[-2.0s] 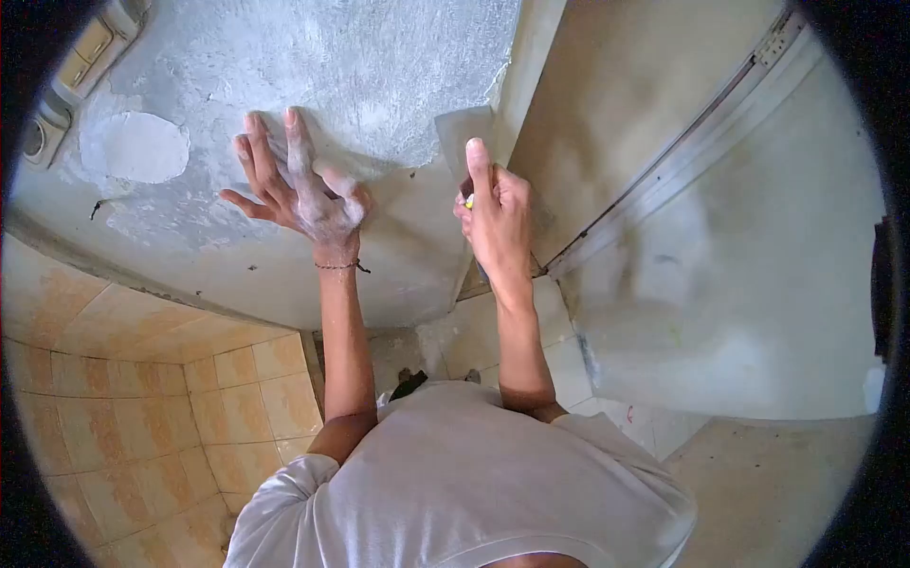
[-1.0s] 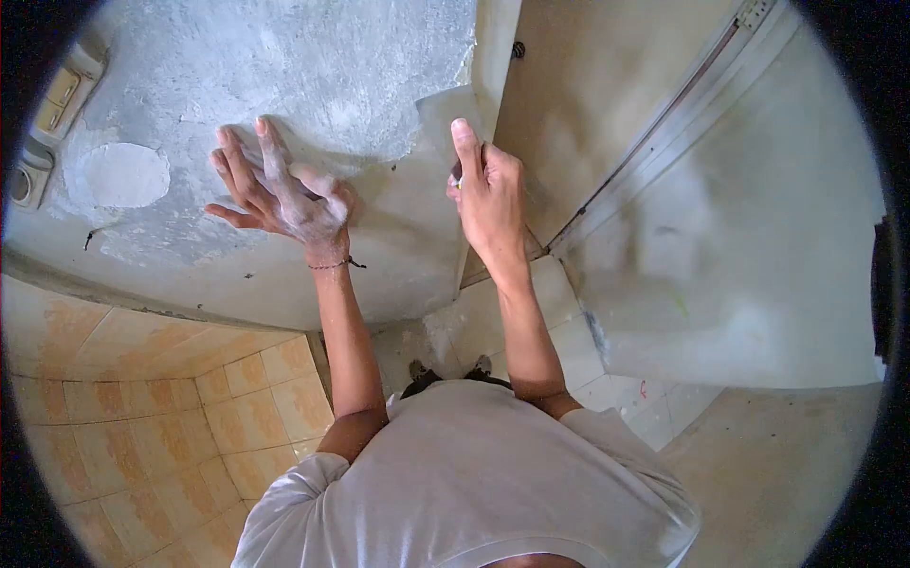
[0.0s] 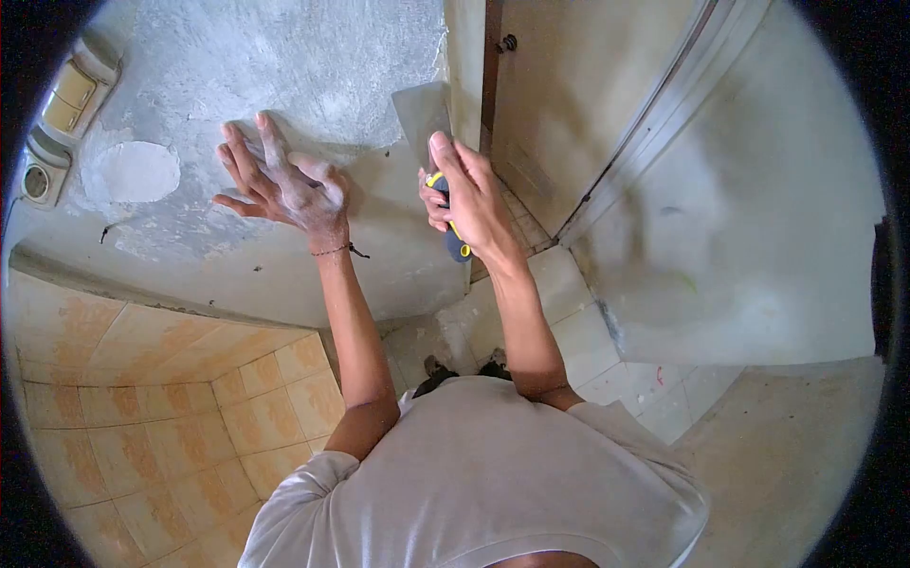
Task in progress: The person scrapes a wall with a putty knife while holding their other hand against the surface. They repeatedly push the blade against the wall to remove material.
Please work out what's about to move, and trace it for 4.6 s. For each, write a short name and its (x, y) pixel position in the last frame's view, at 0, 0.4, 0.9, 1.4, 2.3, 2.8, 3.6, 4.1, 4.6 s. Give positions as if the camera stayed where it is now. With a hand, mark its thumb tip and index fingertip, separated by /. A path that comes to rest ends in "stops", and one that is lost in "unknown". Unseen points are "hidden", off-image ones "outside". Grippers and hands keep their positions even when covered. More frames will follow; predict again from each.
putty knife with gray and yellow handle: (438, 173) (424, 166) (414, 150) (413, 153) (417, 164) (412, 160) (413, 154) (428, 159) (470, 198)
right hand: (435, 134)/(432, 174) (431, 128)/(429, 172) (428, 114)/(410, 164) (432, 107)/(408, 156) (431, 118)/(411, 170) (431, 112)/(410, 165) (429, 108)/(408, 161) (441, 113)/(425, 164) (463, 188)/(458, 184)

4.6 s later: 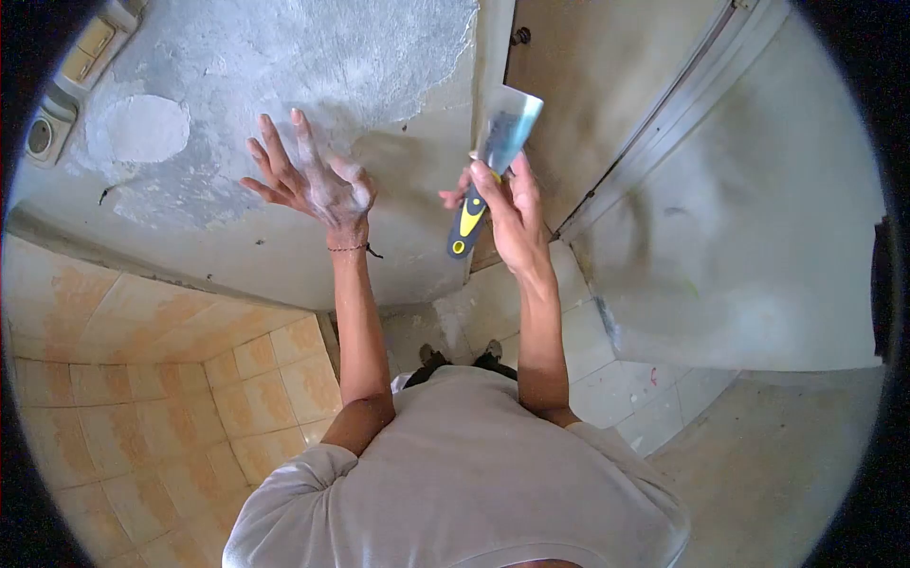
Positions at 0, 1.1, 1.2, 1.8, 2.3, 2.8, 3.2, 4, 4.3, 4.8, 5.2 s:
putty knife with gray and yellow handle: (488, 173) (440, 114) (429, 107) (442, 68) (358, 117) (414, 149) (414, 114) (455, 151) (447, 163) (383, 152) (413, 168)
left hand: (341, 151)/(296, 109) (313, 188)/(250, 180) (313, 181)/(249, 175) (316, 175)/(250, 169) (317, 174)/(256, 163) unknown
right hand: (483, 162)/(476, 159) (458, 125)/(483, 67) (445, 115)/(470, 49) outside (306, 79)/(335, 89) (370, 110)/(399, 87) (383, 71)/(422, 67) (404, 113)/(440, 97) (415, 159)/(449, 151) (338, 128)/(387, 164) (355, 152)/(403, 143)

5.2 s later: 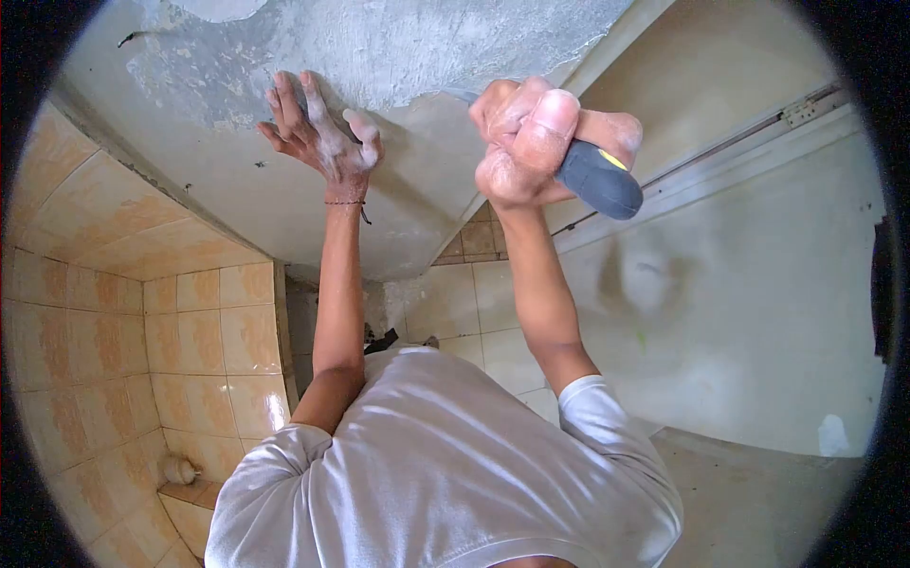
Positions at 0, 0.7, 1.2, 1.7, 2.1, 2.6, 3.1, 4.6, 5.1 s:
putty knife with gray and yellow handle: (537, 142) (514, 103) (524, 107) (492, 68) (480, 53) (489, 89) (520, 92) (453, 88) (440, 183)
right hand: (493, 97)/(528, 114) (484, 63)/(500, 97) (506, 57)/(522, 86) outside/(502, 34) outside/(458, 28) (463, 30)/(479, 69) (499, 40)/(488, 61) (388, 52)/(414, 74) (365, 150)/(395, 173)

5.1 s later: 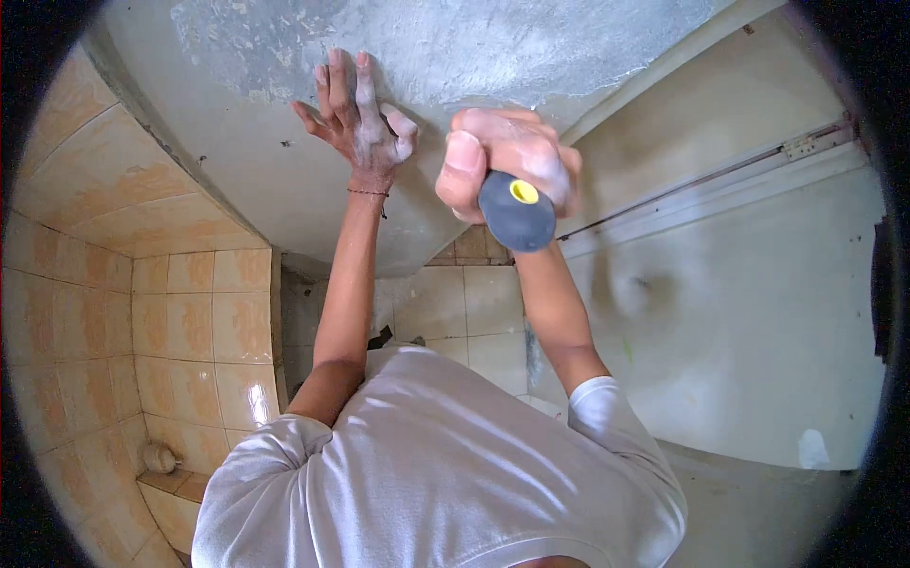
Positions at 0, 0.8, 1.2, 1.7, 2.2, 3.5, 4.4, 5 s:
putty knife with gray and yellow handle: (509, 185) (600, 167) (601, 168) (576, 157) (528, 122) (543, 170) (488, 183) (496, 169)
left hand: (396, 103)/(362, 54) (409, 135)/(366, 62) (414, 134)/(357, 60) (420, 128)/(356, 58) (420, 129)/(355, 63) (423, 132)/(352, 58) (392, 115)/(341, 75) (395, 121)/(342, 78)
right hand: (442, 143)/(464, 169) (620, 144)/(621, 138) (574, 136)/(552, 144) (563, 93)/(591, 115) (528, 71)/(547, 101) (575, 157)/(569, 159) (486, 200)/(496, 187) (481, 150)/(489, 145)

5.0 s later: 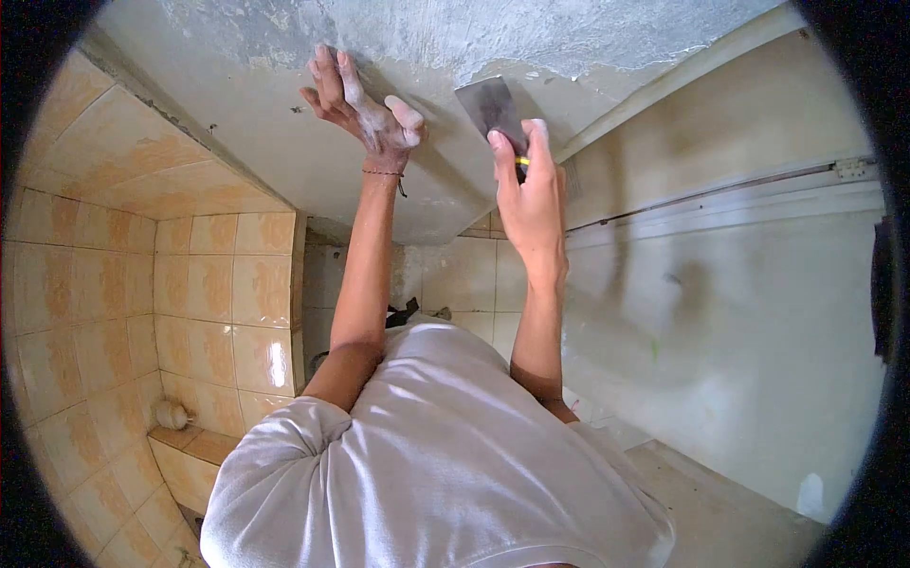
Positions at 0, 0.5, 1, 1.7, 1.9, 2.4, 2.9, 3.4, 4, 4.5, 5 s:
putty knife with gray and yellow handle: (519, 159) (513, 156) (501, 152) (486, 162) (477, 148) (489, 159) (491, 162) (478, 157) (484, 152) (483, 143) (494, 159)
right hand: (502, 137)/(513, 131) (490, 125)/(503, 123) (482, 118)/(488, 120) (468, 130)/(476, 133) (457, 116)/(464, 122) (470, 121)/(475, 133) (472, 124)/(476, 134) (462, 119)/(472, 129) (468, 116)/(472, 131) (466, 102)/(471, 122) (479, 117)/(485, 130)

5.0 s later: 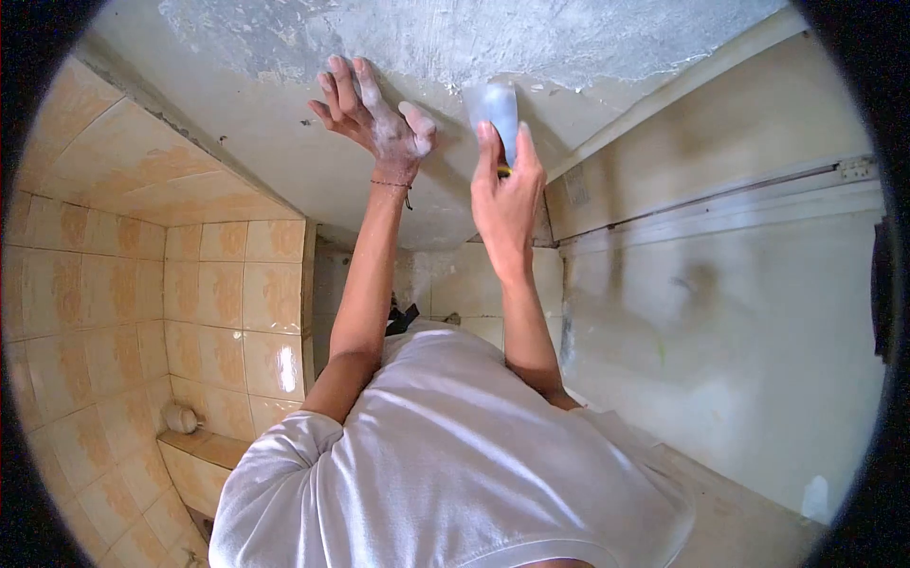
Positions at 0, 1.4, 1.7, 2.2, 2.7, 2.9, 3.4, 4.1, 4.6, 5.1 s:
putty knife with gray and yellow handle: (503, 166) (484, 169) (483, 169) (489, 160) (497, 162) (494, 159) (491, 159) (488, 155) stops
right hand: (488, 125)/(495, 137) (470, 125)/(473, 146) (470, 126)/(471, 152) (482, 117)/(481, 144) (483, 120)/(481, 141) (482, 118)/(480, 140) (475, 117)/(481, 128) (463, 111)/(471, 124) stops

